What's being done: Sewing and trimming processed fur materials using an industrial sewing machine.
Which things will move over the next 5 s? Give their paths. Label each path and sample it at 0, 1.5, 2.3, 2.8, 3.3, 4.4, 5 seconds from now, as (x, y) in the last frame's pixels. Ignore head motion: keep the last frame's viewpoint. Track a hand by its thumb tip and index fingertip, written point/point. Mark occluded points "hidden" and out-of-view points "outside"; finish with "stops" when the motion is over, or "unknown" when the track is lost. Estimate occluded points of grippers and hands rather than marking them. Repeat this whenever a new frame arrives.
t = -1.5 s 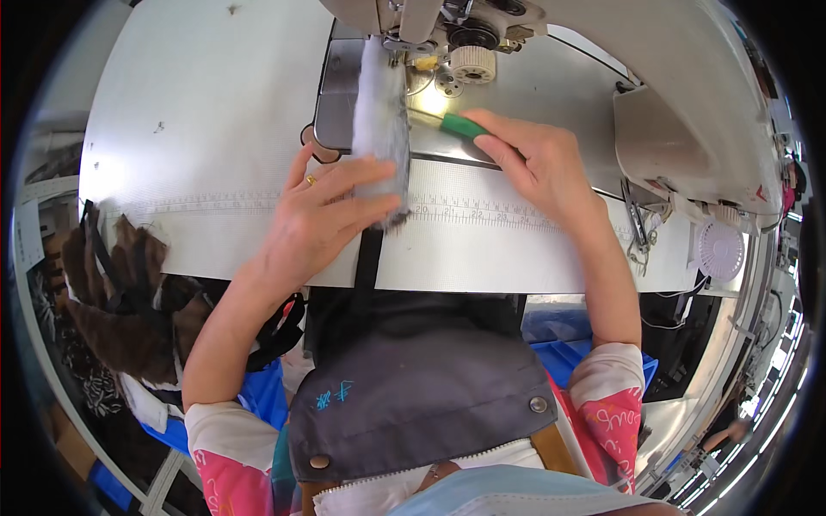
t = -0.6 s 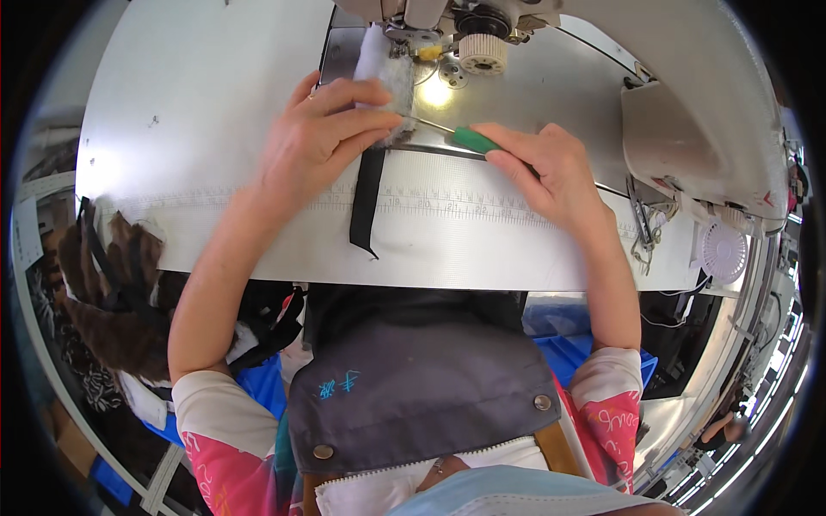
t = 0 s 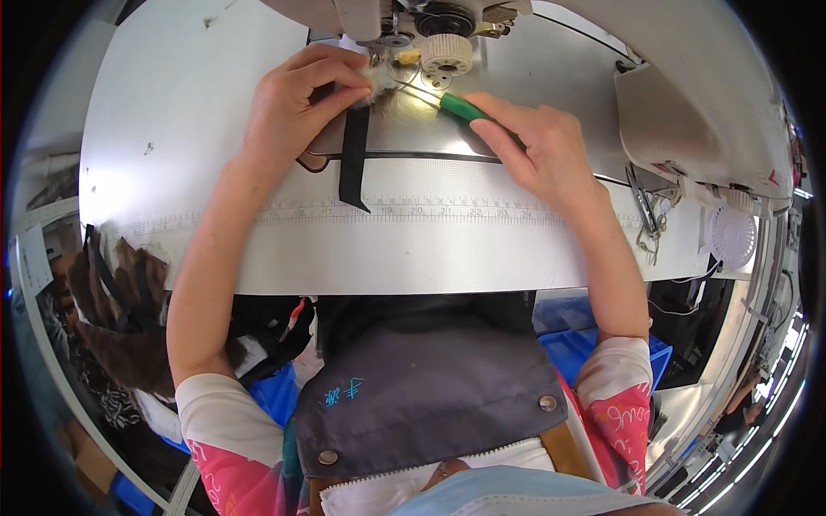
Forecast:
white and brown fur strip with black ribbon: (354, 46) (206, 35) (203, 449) (185, 397) (237, 246) (284, 206) (310, 202)
green-handled awl: (457, 106) (566, 93) (581, 102) stops
left hand: (359, 90)/(358, 80) (172, 12)/(176, 5) (124, 449)/(128, 454) (224, 434)/(240, 411) (238, 225)/(287, 242) (371, 284)/(389, 265) (368, 295)/(389, 283)
right hand: (481, 125)/(469, 102) (554, 114)/(565, 80) (343, 406)/(345, 398) (320, 385)/(327, 384) (393, 330)/(411, 337) (414, 323)/(424, 326) (419, 339)/(438, 341)

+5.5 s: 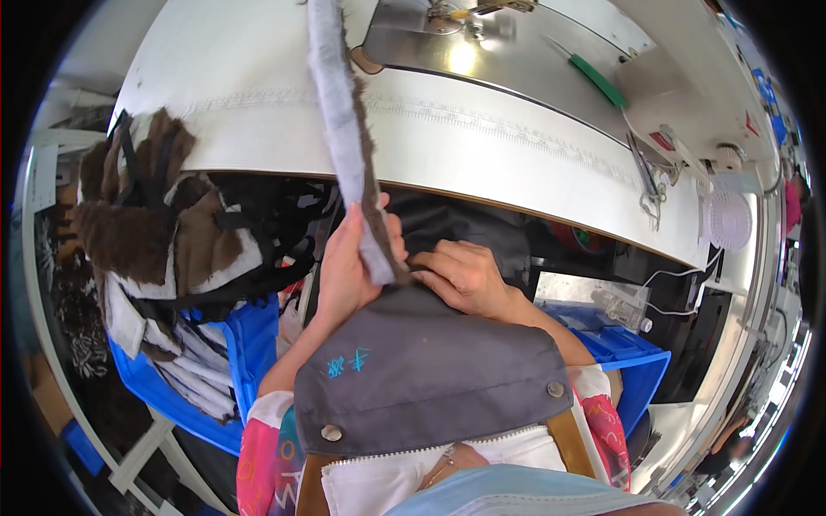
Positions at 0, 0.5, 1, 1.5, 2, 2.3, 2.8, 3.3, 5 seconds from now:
white and brown fur strip with black ribbon: (345, 123) (364, 142) (357, 179) (363, 187) (371, 185) (369, 184) (372, 186) (366, 191) (374, 189)
metal thread snips on a cord: (641, 165) (658, 171) (407, 250) (358, 247) (360, 249) (362, 236) (364, 239) (362, 247) (368, 233)
left hand: (339, 205)/(381, 194) (337, 260)/(372, 253) (355, 263)/(371, 248) (359, 266)/(371, 253) (359, 273)/(366, 237) (358, 277)/(357, 229) (363, 267)/(367, 234) (362, 273)/(369, 249) (361, 260)/(362, 230)
right hand: (416, 272)/(421, 264) (640, 171)/(647, 160) (424, 255)/(405, 227) (393, 252)/(377, 233) (392, 251)/(374, 233) (390, 240)/(377, 221) (389, 244)/(379, 226) (392, 252)/(380, 234) (391, 239)/(387, 222)

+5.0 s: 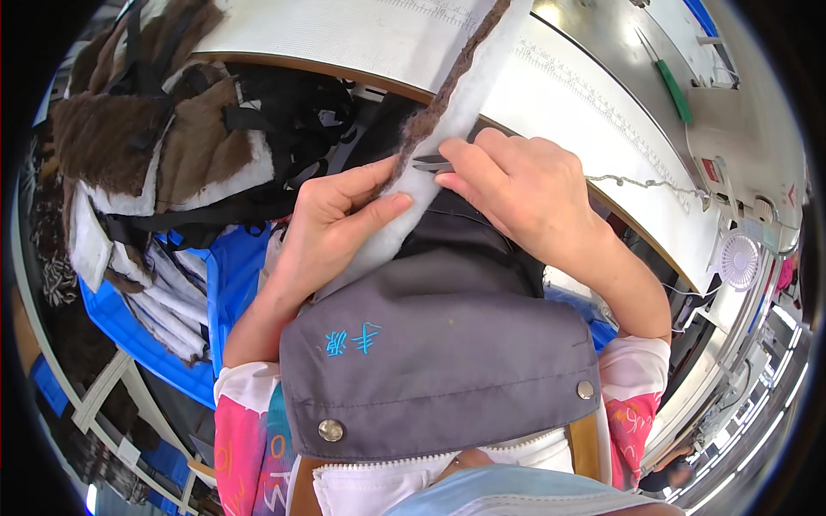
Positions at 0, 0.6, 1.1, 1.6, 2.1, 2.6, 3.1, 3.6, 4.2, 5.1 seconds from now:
white and brown fur strip with black ribbon: (443, 116) (400, 116) (420, 123) (424, 127) (417, 129) (421, 131) (422, 134) (417, 133) (418, 135) (406, 132)
metal thread snips on a cord: (441, 164) (484, 151) (454, 171) (442, 182) (444, 182) (441, 197) (441, 202) (447, 198) (433, 197) (451, 201)
left hand: (408, 196)/(412, 160) (369, 167)/(395, 160) (392, 175)/(400, 145) (387, 175)/(411, 161) (384, 175)/(403, 160) (390, 180)/(401, 154) (389, 195)/(406, 170) (387, 189)/(398, 158) (389, 192)/(401, 162) (380, 187)/(391, 155)
right hand: (450, 179)/(455, 158) (464, 175)/(468, 137) (454, 187)/(444, 147) (445, 197)/(424, 156) (439, 208)/(423, 151) (448, 214)/(427, 171) (426, 223)/(409, 176) (443, 217)/(423, 172) (441, 215)/(419, 174) (431, 221)/(429, 171)

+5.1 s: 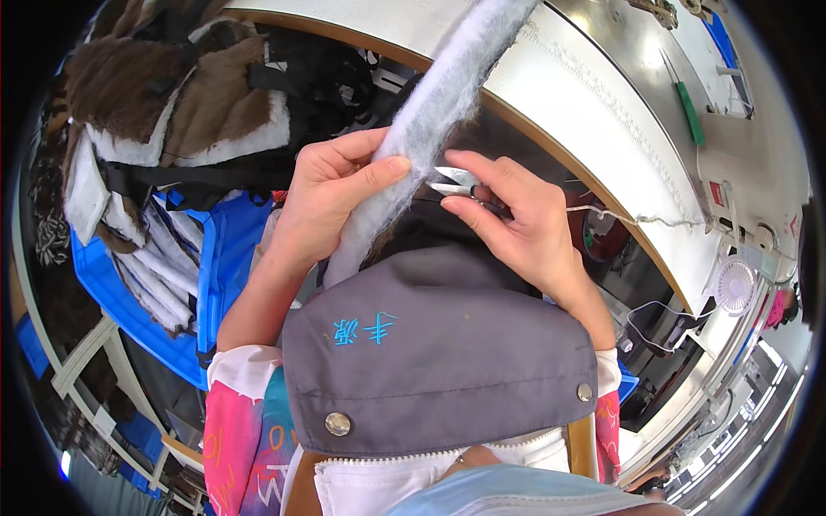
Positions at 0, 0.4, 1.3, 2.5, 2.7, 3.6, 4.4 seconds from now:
white and brown fur strip with black ribbon: (432, 114) (445, 119) (433, 119) (440, 117) (441, 116) (443, 120) (451, 122)
metal thread snips on a cord: (470, 187) (458, 182) (492, 179) (462, 169) (463, 171) (467, 180) (463, 187)
left hand: (399, 164)/(412, 135) (410, 169)/(427, 143) (412, 155)/(418, 119) (411, 162)/(421, 136) (411, 162)/(421, 137) (410, 167)/(425, 150) (412, 173)/(428, 154)
right hand: (446, 205)/(451, 154) (431, 203)/(450, 170) (430, 187)/(433, 178) (458, 189)/(473, 160) (457, 189)/(474, 161) (443, 196)/(461, 176) (424, 209)/(446, 190)

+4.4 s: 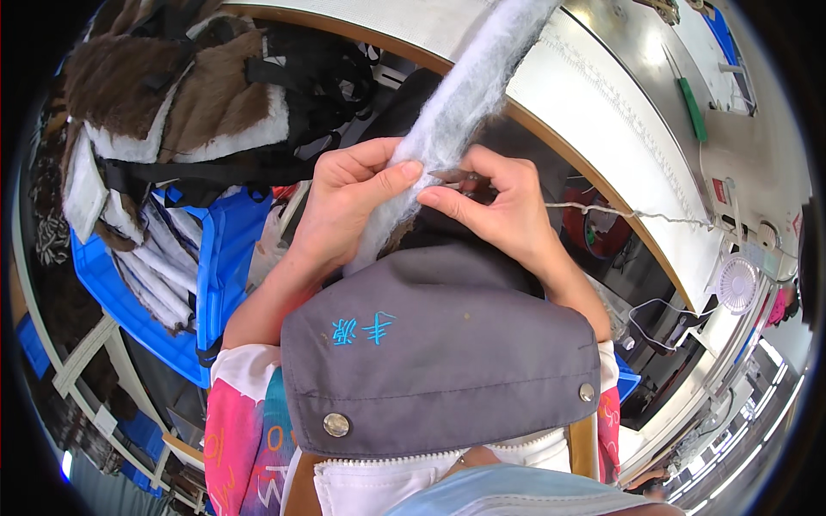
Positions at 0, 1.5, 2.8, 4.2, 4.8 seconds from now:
metal thread snips on a cord: (465, 182) (501, 155) (511, 148) (502, 161) (460, 168)
left hand: (412, 168)/(429, 149) (427, 170)/(420, 167) (432, 160)/(435, 161) (415, 152)/(420, 152) (426, 159)/(427, 164)
right hand: (424, 204)/(447, 185) (452, 168)/(461, 175) (467, 168)/(465, 172) (471, 174)/(495, 137) (490, 183)/(483, 164)

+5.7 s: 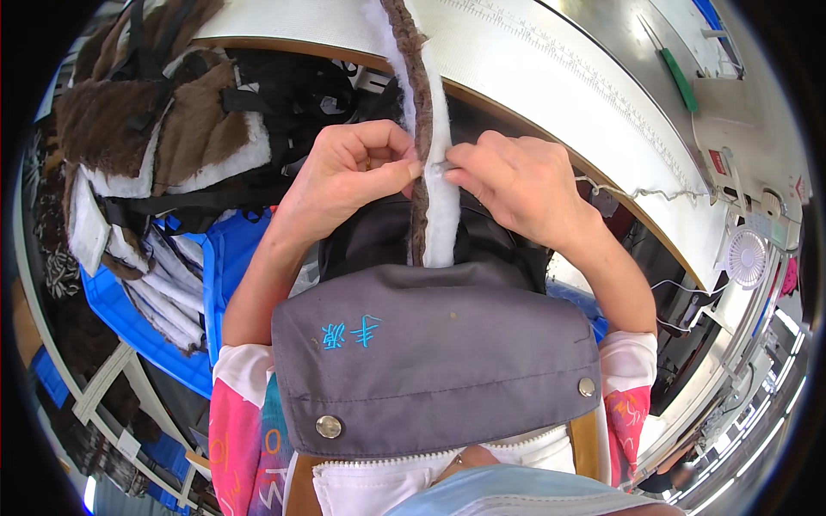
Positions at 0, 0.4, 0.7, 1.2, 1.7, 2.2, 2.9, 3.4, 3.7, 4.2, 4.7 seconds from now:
white and brown fur strip with black ribbon: (425, 103) (429, 97) (434, 99) (423, 100) (425, 102) (440, 100) (446, 105) (441, 102) (442, 99) (429, 96) (435, 96)
metal thread snips on a cord: (447, 166) (480, 163) (495, 149) (499, 154) (454, 176) (511, 154) (521, 141) (507, 146) (502, 143) (480, 143) (502, 144)
left hand: (415, 164)/(412, 169) (420, 169)/(412, 167) (415, 154)/(414, 158) (419, 156)/(403, 165) (414, 164)/(399, 155) (418, 149)/(402, 134) (419, 155)/(423, 132) (423, 148)/(417, 126) (414, 145)/(415, 124) (423, 150)/(420, 132) (427, 145)/(423, 129)
right hand: (452, 181)/(459, 157) (446, 177)/(455, 179) (455, 162)/(454, 170) (457, 162)/(457, 166) (446, 174)/(455, 167) (468, 156)/(473, 160) (472, 147)/(461, 139) (463, 145)/(451, 147) (458, 142)/(451, 144) (458, 143)/(468, 138) (482, 136)/(467, 129)

